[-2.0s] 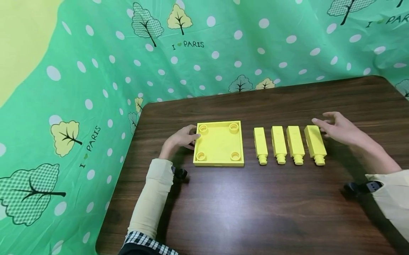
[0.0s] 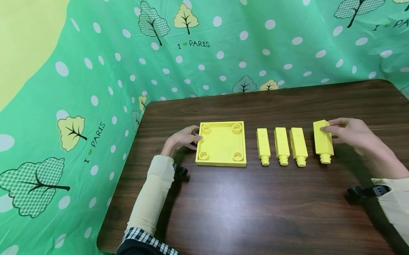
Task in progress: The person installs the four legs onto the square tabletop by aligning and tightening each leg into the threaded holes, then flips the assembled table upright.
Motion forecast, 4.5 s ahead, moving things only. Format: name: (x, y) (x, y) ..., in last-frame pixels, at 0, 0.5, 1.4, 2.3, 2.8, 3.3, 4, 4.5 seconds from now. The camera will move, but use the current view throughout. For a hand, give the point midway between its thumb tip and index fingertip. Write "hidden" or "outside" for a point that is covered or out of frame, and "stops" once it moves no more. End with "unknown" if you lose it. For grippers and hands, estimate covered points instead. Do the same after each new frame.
yellow square table leg: (323, 140) (318, 123) (291, 113) (259, 111) (249, 110) (240, 110) (226, 112) (221, 113)
right hand: (334, 125) (331, 107) (303, 97) (270, 97) (259, 97) (249, 98) (234, 101) (229, 104)

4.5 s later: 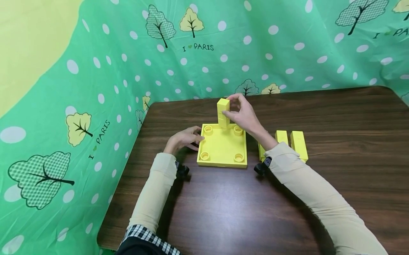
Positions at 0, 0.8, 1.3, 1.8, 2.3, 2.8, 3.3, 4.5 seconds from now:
yellow square table leg: (224, 115) (211, 115) (207, 117) (206, 118) stops
right hand: (231, 105) (218, 107) (215, 108) (213, 109) (214, 111) (214, 108) (209, 104) (210, 111)

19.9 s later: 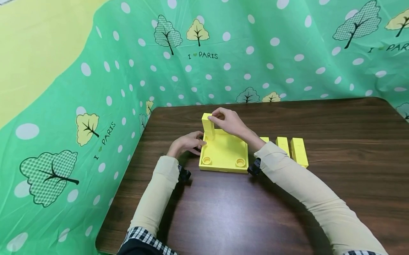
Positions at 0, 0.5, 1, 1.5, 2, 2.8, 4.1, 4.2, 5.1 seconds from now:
right hand: (216, 117) (226, 112) (236, 111) (250, 109) (262, 112) (280, 116) (312, 125) (314, 126) (316, 136)

